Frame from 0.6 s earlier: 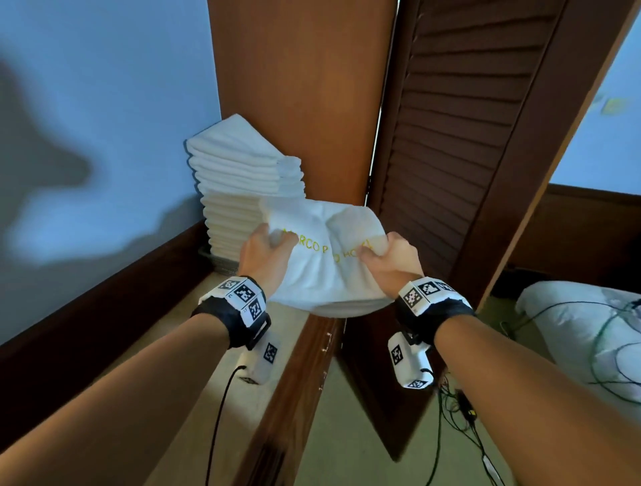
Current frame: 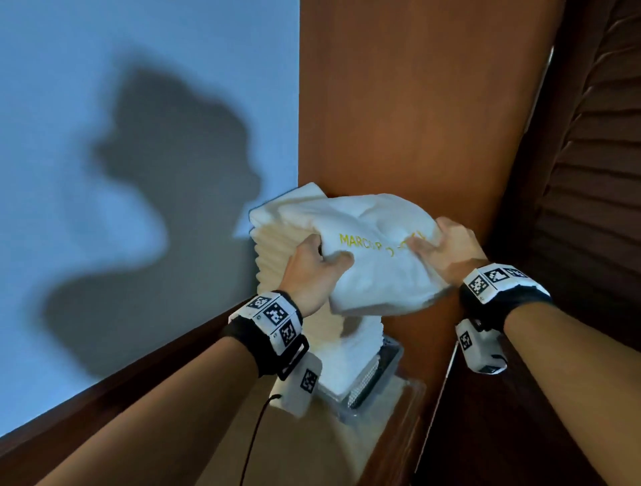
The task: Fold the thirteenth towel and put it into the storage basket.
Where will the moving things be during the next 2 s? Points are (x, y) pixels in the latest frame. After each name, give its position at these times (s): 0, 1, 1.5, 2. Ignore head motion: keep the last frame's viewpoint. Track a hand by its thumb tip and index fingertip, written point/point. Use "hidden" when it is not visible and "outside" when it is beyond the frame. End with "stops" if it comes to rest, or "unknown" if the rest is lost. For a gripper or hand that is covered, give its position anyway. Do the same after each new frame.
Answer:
folded white towel with gold lettering: (371, 248) (319, 209) (315, 209) (312, 212)
left hand: (354, 254)/(342, 250) (328, 219)/(306, 226) (315, 214)/(295, 207) (313, 220)/(291, 217)
right hand: (408, 237)/(435, 244) (352, 214)/(355, 208) unknown

